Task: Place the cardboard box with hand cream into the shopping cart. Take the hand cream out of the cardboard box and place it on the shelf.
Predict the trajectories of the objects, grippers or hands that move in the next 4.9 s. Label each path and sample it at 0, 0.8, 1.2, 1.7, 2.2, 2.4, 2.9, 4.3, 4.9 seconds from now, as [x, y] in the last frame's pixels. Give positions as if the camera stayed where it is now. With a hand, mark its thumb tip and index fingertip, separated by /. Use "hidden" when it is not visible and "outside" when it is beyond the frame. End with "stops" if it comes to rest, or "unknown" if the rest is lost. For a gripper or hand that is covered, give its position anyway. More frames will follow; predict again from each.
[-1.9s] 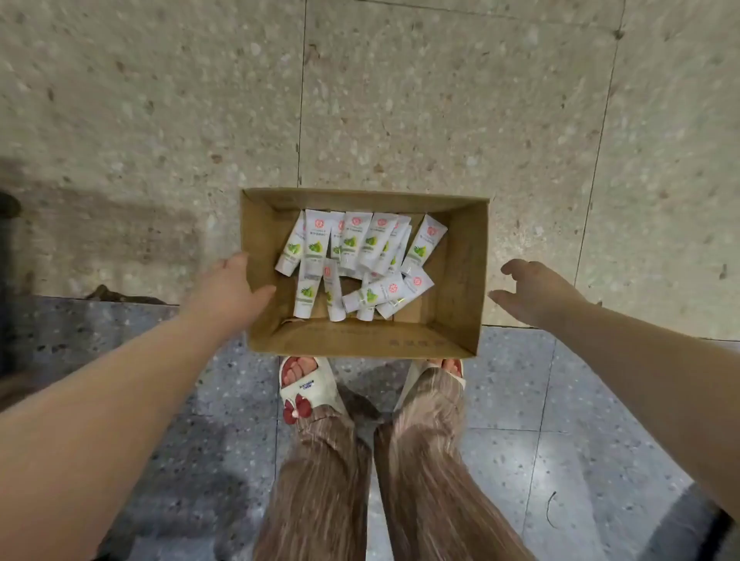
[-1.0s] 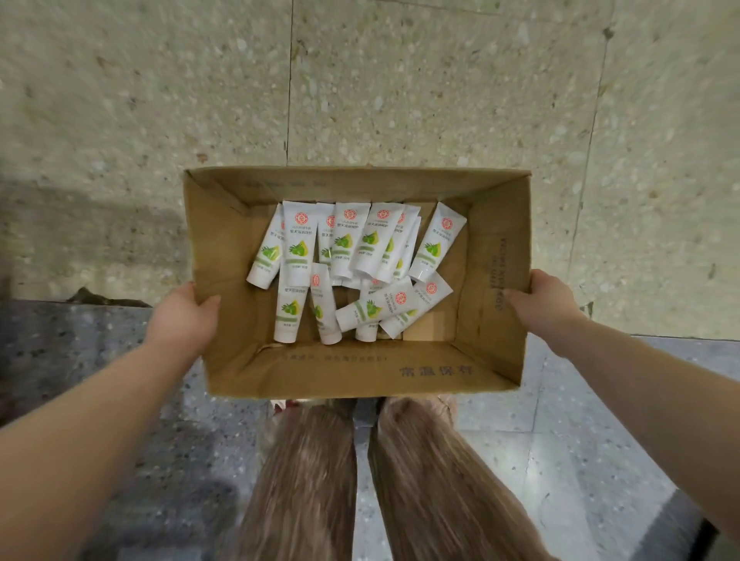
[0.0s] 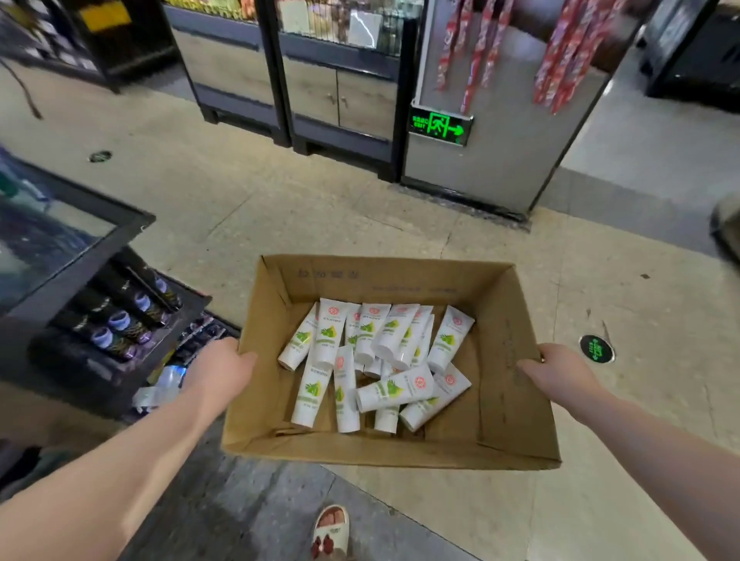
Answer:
brown cardboard box: [388, 364] outside hidden hidden hidden hidden outside outside outside
white hand cream tube: [449, 338] outside hidden hidden hidden outside outside outside outside
white hand cream tube: [395, 390] outside hidden hidden hidden hidden outside outside outside
white hand cream tube: [437, 398] outside hidden hidden hidden hidden outside outside outside
white hand cream tube: [394, 331] outside hidden hidden hidden hidden outside outside outside
right hand: [521, 358]/[522, 368] [274, 496]/[293, 501] unknown

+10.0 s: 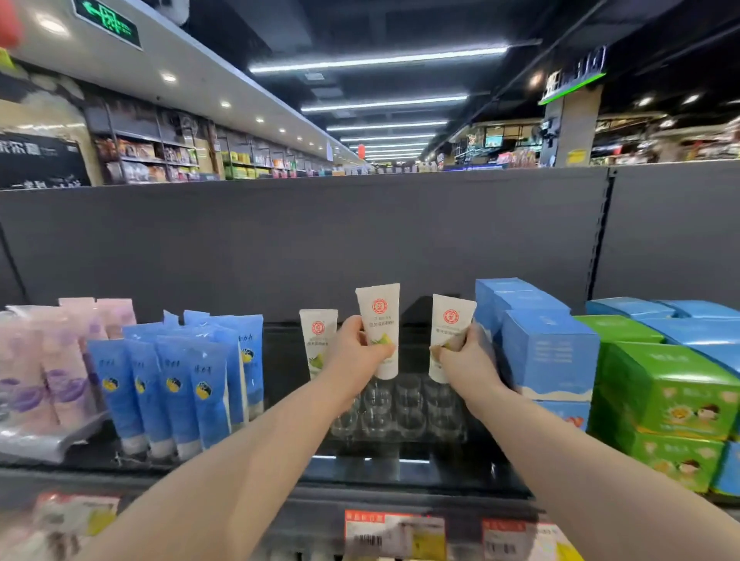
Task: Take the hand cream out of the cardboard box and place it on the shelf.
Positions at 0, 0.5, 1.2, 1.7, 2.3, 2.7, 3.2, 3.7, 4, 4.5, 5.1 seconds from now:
white hand cream tube: [447, 338] [437, 340] [433, 351] [436, 351] [436, 357] [436, 357] [436, 357] [436, 357] [436, 354] [434, 352] [429, 354]
white hand cream tube: [380, 330] [389, 330] [380, 326] [392, 334] [404, 342] [403, 344] [407, 352] stops
left hand: [392, 346]/[383, 325] [400, 344]/[392, 325] [390, 337]/[382, 318] [403, 349]/[394, 329] [411, 354]/[409, 334] [410, 362]/[408, 340] [409, 370]/[400, 354] [406, 363]/[403, 357] [413, 364]/[407, 350] [412, 365]/[408, 353] [418, 374]/[407, 363]
right hand: [439, 349]/[453, 341] [425, 350]/[439, 328] [427, 362]/[442, 339] [426, 365]/[443, 343] [415, 306]/[411, 296] [410, 307]/[409, 303] [415, 322]/[415, 320] [415, 327]/[408, 317] [444, 333]/[438, 326] [437, 336]/[433, 324] [414, 328]/[404, 319]

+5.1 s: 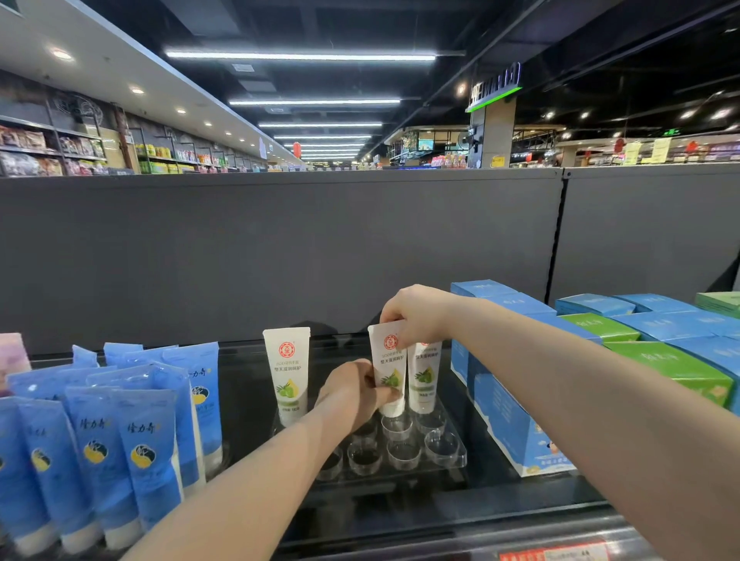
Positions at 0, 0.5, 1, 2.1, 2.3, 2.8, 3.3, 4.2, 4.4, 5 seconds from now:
left hand: [400, 390]/[386, 378] [376, 382]/[363, 365] [409, 418]/[394, 356] unknown
right hand: [395, 339]/[382, 330] [404, 327]/[388, 306] [504, 421]/[492, 368] unknown

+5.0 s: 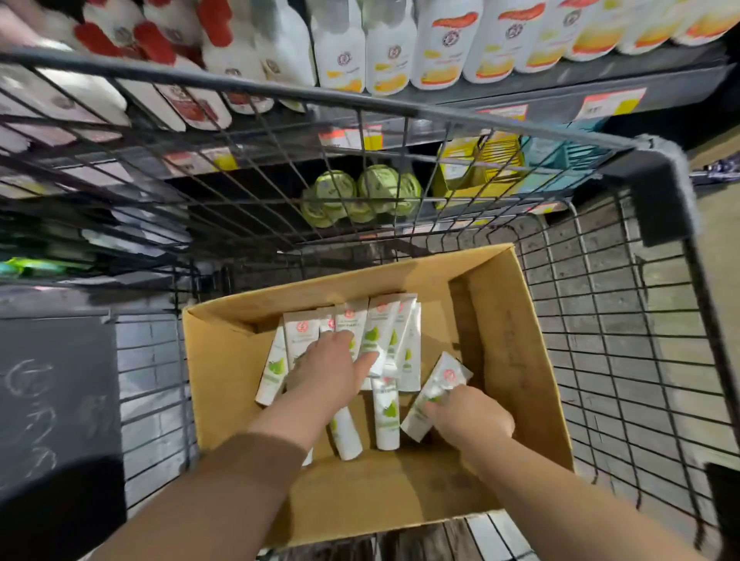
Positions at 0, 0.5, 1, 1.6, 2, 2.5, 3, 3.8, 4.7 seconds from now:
white hand cream tube: [435, 396] [441, 374] [437, 364] [385, 329] hidden hidden hidden hidden hidden
white hand cream tube: [377, 333] [380, 330] [395, 346] [252, 370] hidden hidden hidden hidden hidden
left hand: [373, 348]/[348, 329] [383, 335]/[362, 324] [394, 364]/[377, 336] [288, 383]/[256, 360] unknown
right hand: [433, 397]/[438, 411] [431, 374]/[452, 376] [430, 366]/[449, 357] [358, 341]/[378, 323] unknown

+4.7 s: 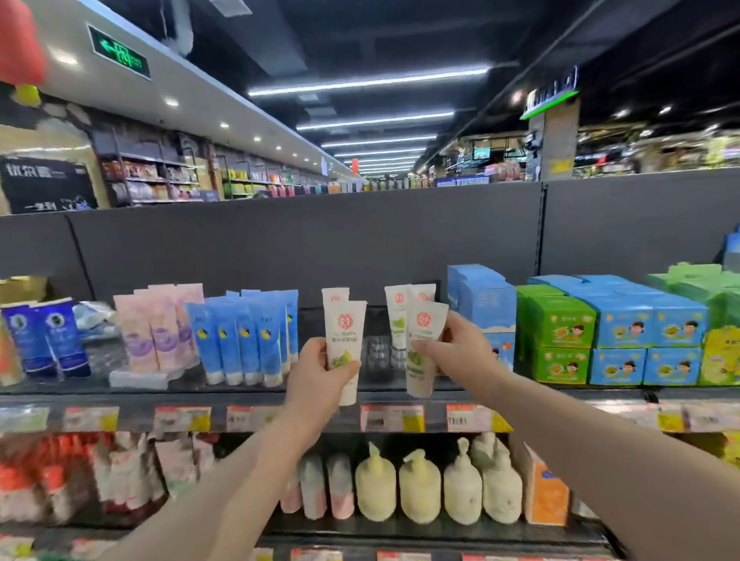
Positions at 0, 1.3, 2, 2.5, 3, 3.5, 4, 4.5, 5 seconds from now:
white hand cream tube: [423, 347] [371, 305] [370, 307] stops
white hand cream tube: [343, 350] [338, 317] [332, 314] [331, 313] [343, 309] [353, 311] stops
left hand: [356, 361]/[344, 344] [346, 325]/[338, 313] [340, 322]/[331, 307] [340, 320]/[331, 305] [353, 318]/[346, 299] [337, 316]/[328, 295] [340, 321]/[333, 307] [339, 319]/[331, 306] [344, 315]/[331, 300]
right hand: [414, 339]/[419, 321] [369, 303]/[374, 295] [372, 298]/[376, 297] [376, 305]/[378, 301] [342, 289]/[336, 283] [348, 290]/[345, 289] [349, 294]/[349, 294] [352, 299]/[354, 299] [353, 290]/[352, 283]

